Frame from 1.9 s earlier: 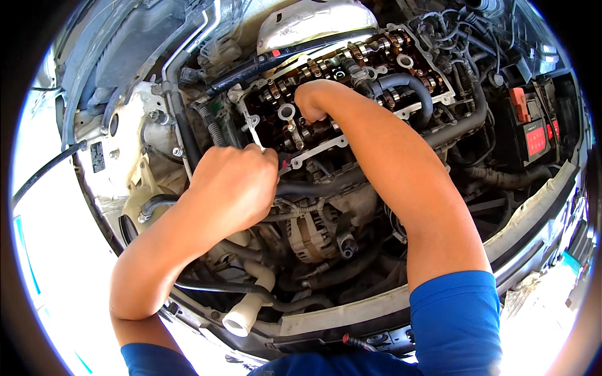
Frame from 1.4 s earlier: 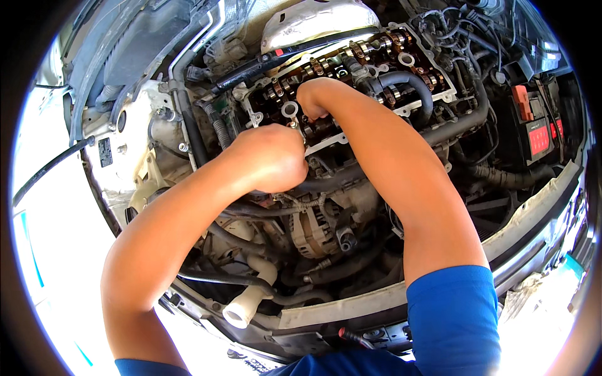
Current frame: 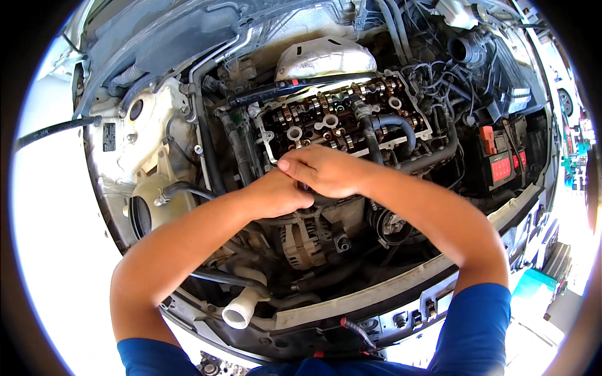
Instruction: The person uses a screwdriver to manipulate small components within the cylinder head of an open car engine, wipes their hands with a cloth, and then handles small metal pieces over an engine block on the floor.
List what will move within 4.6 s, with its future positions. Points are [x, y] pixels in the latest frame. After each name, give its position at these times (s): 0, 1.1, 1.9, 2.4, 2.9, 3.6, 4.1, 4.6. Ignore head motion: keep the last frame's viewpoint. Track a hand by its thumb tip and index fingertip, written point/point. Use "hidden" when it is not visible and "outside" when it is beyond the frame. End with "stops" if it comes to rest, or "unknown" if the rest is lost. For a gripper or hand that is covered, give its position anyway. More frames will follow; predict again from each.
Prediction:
red and black screwdriver: hidden [313, 196] [338, 181] [342, 164] [362, 150] [362, 145] [363, 133] [364, 131]
left hand: [308, 201]/[301, 197] [309, 149]/[311, 143] [307, 146]/[314, 141] [312, 147]/[314, 145] [306, 145]/[308, 141] [309, 142]/[310, 140] [307, 145]/[311, 142] [310, 147]/[313, 146]
right hand: [279, 169]/[282, 169] [293, 193]/[305, 196] [312, 186]/[325, 186] [353, 175]/[348, 158] [374, 156]/[373, 141] [373, 153]/[373, 137] [381, 138]/[384, 121] [382, 138]/[386, 121]

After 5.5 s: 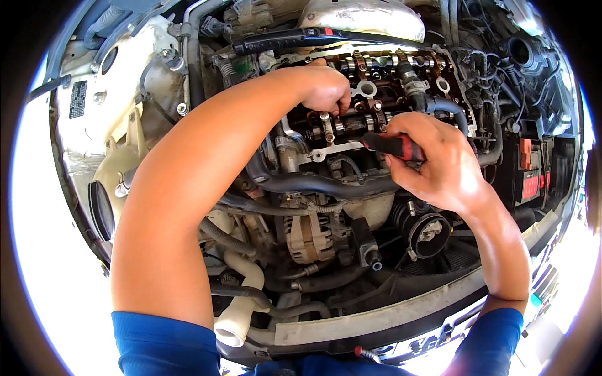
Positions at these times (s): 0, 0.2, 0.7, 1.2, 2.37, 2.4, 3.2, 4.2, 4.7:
red and black screwdriver: [379, 142] [370, 144] [360, 149] [372, 148] [363, 151] [364, 151] [363, 152] [395, 130] [414, 117]
left hand: [333, 114]/[337, 114] [329, 114]/[334, 114] [330, 111]/[337, 114] [330, 110]/[337, 110] [328, 112]/[331, 110] [328, 111]/[331, 110] [325, 111]/[331, 108] [358, 64]/[337, 65] [324, 110]/[331, 103]
right hand: [398, 158]/[398, 133] [389, 158]/[381, 135] [379, 178]/[381, 169] [382, 160]/[384, 148] [378, 181]/[377, 166] [379, 180]/[380, 167] [375, 184]/[379, 175] [376, 190]/[379, 178] [440, 136]/[434, 112]

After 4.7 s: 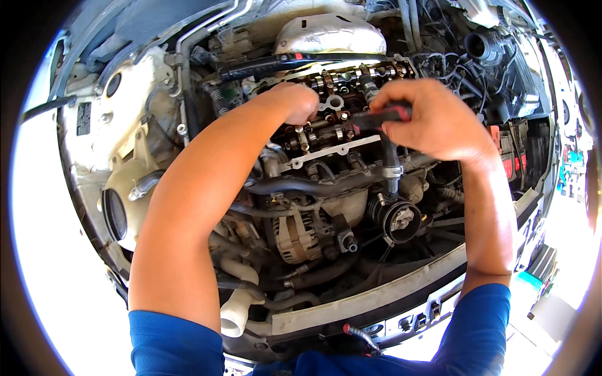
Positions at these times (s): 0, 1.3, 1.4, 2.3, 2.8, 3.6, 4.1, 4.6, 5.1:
red and black screwdriver: [369, 119] [328, 95] [320, 96] [298, 96] [287, 82] [312, 88] [331, 83] [348, 86] [357, 89]
left hand: [302, 124]/[307, 118] [309, 121]/[318, 112] [322, 121]/[334, 109] [309, 123]/[310, 117] [307, 121]/[305, 118] [309, 117]/[306, 113] [309, 121]/[301, 118] [310, 122]/[306, 120] [303, 123]/[301, 124]
right hand: [390, 131]/[386, 114] [335, 107]/[323, 82] [327, 111]/[314, 86] [297, 114]/[296, 98] [262, 102]/[274, 104] [280, 103]/[294, 109] [303, 95]/[315, 102] [321, 98]/[327, 102] [334, 91]/[337, 96]

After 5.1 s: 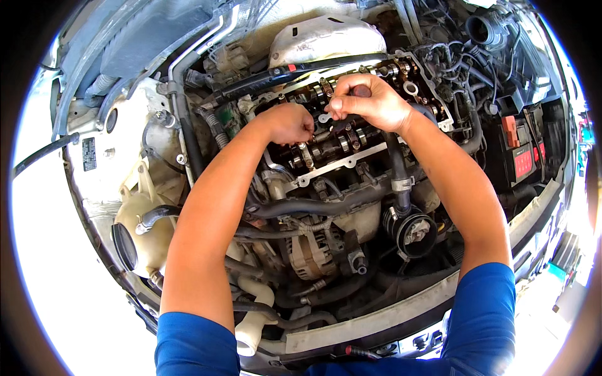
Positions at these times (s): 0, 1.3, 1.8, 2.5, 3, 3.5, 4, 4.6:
red and black screwdriver: [356, 98] hidden hidden [328, 103] [355, 82] [390, 69] [387, 110] [389, 113]
small metal rocker arm: hidden hidden hidden hidden hidden [336, 120] [371, 119] [368, 122]

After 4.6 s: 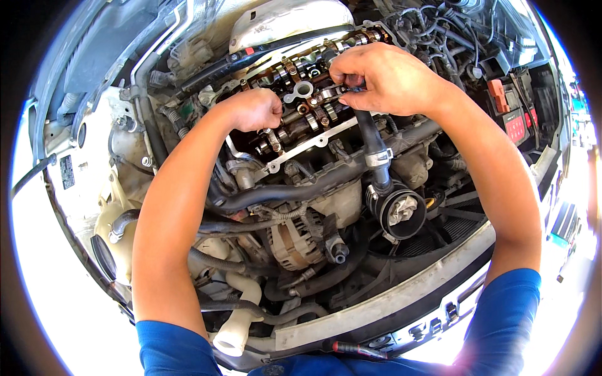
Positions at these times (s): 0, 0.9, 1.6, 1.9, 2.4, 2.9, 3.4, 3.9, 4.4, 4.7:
red and black screwdriver: [353, 80] [365, 67] [374, 54] [376, 56] hidden hidden hidden [366, 46] hidden outside
small metal rocker arm: [330, 93] [373, 80] [385, 62] [361, 68] hidden hidden hidden hidden hidden hidden
small metal rocker arm: hidden hidden hidden hidden hidden hidden hidden hidden [166, 361] outside
left hand: [272, 123]/[269, 122] [270, 124]/[267, 122] [271, 106]/[268, 104] [272, 99]/[269, 97] [274, 111]/[283, 103] [264, 117]/[279, 110] [268, 115]/[275, 110] [277, 102]/[276, 96] [134, 375]/[161, 334] outside
right hand: [350, 96]/[348, 76] [357, 87]/[357, 67] [360, 75]/[364, 54] [362, 77]/[366, 58] [364, 68]/[362, 44] [360, 70]/[355, 44] [359, 61]/[353, 37] [360, 71]/[359, 57] unknown

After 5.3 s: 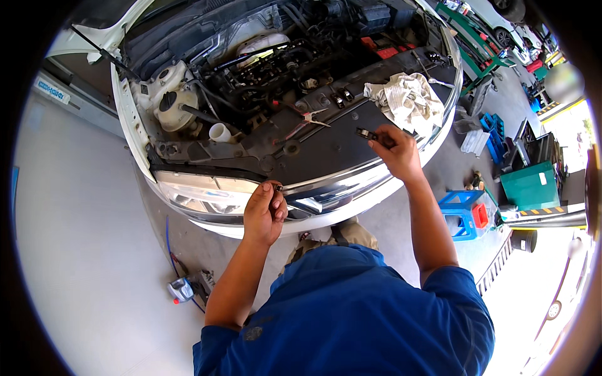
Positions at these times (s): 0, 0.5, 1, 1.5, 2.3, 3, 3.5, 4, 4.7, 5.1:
red and black screwdriver: [386, 142] [399, 154] [439, 136] [434, 130] [371, 131] [362, 200] [289, 300] [248, 374] outside [247, 375]
small metal rocker arm: [365, 133] [391, 102] [416, 88] [419, 84] [409, 89] hidden hidden hidden hidden hidden
small metal rocker arm: [278, 188] [312, 180] [320, 180] [342, 156] [343, 136] [339, 187] [260, 303] outside outside outside
left hand: [265, 184]/[278, 186] [299, 176]/[309, 176] [310, 179]/[319, 177] [334, 154]/[340, 155] [308, 140]/[333, 139] [324, 238]/[312, 210] [287, 354]/[289, 346] outside outside outside
right hand: [373, 145]/[378, 137] [386, 112]/[381, 118] [411, 100]/[413, 99] [410, 102]/[409, 101] [351, 139]/[347, 128] [343, 184]/[335, 179] [255, 304]/[255, 302] outside outside outside

